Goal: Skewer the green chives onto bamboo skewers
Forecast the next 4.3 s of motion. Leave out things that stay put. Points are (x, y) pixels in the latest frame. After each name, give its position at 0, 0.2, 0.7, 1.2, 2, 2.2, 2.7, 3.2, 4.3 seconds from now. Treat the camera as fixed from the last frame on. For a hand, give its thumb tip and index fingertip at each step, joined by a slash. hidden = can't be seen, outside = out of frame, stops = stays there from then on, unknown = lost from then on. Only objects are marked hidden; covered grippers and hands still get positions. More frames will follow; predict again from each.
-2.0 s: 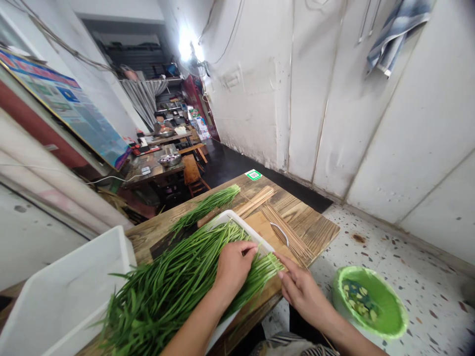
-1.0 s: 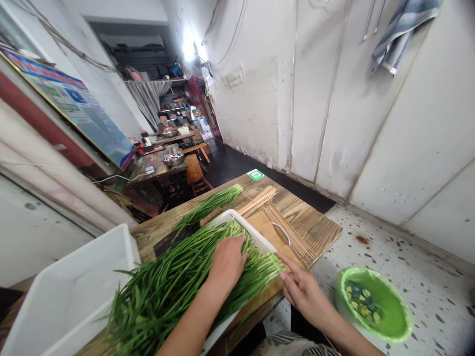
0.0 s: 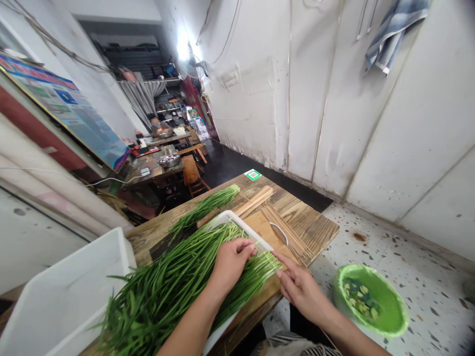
green chive stalk: hidden hidden hidden (217, 253) (230, 255) (230, 256) (231, 261) (230, 261) hidden
left hand: (253, 246)/(257, 243) (254, 247)/(258, 244) (257, 249)/(260, 248) (239, 241)/(238, 245) (252, 246)/(254, 241) (253, 244)/(257, 242) (254, 247)/(259, 243) (253, 247)/(258, 243) (257, 253)/(266, 251)

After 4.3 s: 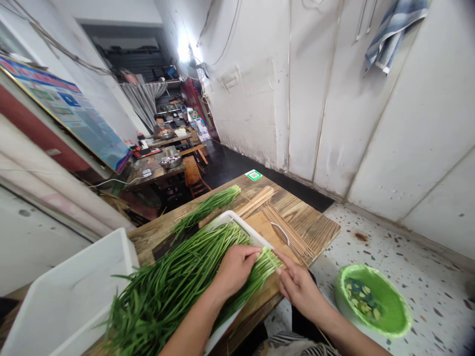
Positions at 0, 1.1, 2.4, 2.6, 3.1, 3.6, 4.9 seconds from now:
green chive stalk: hidden (216, 245) (233, 254) (233, 254) (231, 258) hidden hidden
left hand: (259, 253)/(268, 251) (234, 235)/(236, 238) (251, 247)/(256, 242) (251, 247)/(256, 243) (248, 249)/(257, 243) (235, 246)/(234, 250) (232, 225)/(233, 228)

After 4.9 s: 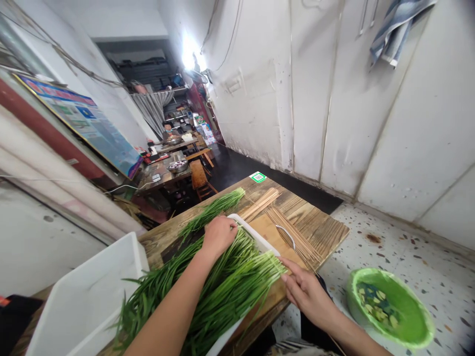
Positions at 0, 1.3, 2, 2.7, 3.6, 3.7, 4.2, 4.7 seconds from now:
green chive stalk: (216, 237) (237, 259) (237, 257) (237, 258) (237, 259) (237, 259) (237, 260) hidden
left hand: (236, 228)/(238, 231) (256, 248)/(264, 245) (258, 248)/(261, 246) (259, 248)/(261, 246) (258, 250)/(262, 246) (258, 250)/(262, 247) (258, 251)/(266, 248) (231, 237)/(232, 241)

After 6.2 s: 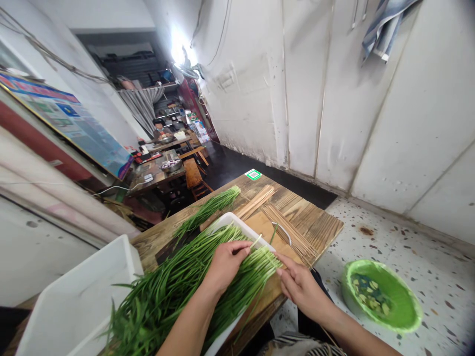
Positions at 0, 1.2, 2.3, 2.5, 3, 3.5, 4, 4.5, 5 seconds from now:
green chive stalk: hidden hidden (216, 246) (231, 253) (231, 254) (232, 255) (231, 254) (232, 255) hidden
left hand: (251, 249)/(255, 243) (249, 250)/(256, 243) (235, 236)/(238, 236) (250, 245)/(251, 244) (253, 247)/(256, 239) (253, 248)/(256, 241) (253, 247)/(256, 240) (252, 249)/(258, 242) (243, 242)/(244, 238)

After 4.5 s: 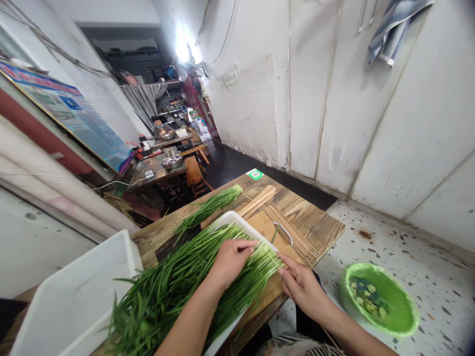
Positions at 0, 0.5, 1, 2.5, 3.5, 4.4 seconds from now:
bamboo skewer with green chives: (263, 261) (259, 256) (261, 258) (261, 263) (259, 272) (262, 267)
left hand: (255, 248)/(261, 241) (246, 241)/(247, 237) (254, 244)/(259, 240) (261, 248)/(263, 260) (267, 264)/(261, 269) (249, 246)/(249, 251)
right hand: (277, 267)/(270, 254) (273, 262)/(266, 248) (274, 264)/(266, 250) (277, 269)/(275, 282) (274, 275)/(278, 292) (278, 275)/(276, 288)

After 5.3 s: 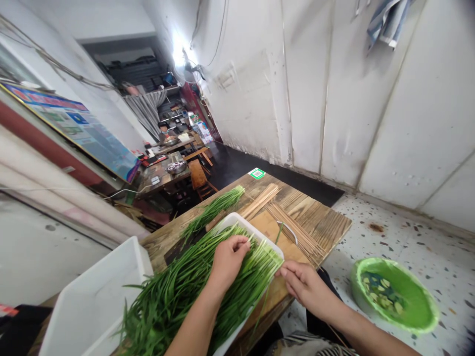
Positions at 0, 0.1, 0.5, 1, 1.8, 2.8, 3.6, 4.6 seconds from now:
left hand: (250, 242)/(251, 241) (252, 243)/(253, 241) (252, 242)/(251, 236) (251, 242)/(252, 236) (249, 247)/(247, 253) (253, 242)/(256, 238) (252, 243)/(256, 238) (236, 239)/(240, 241)

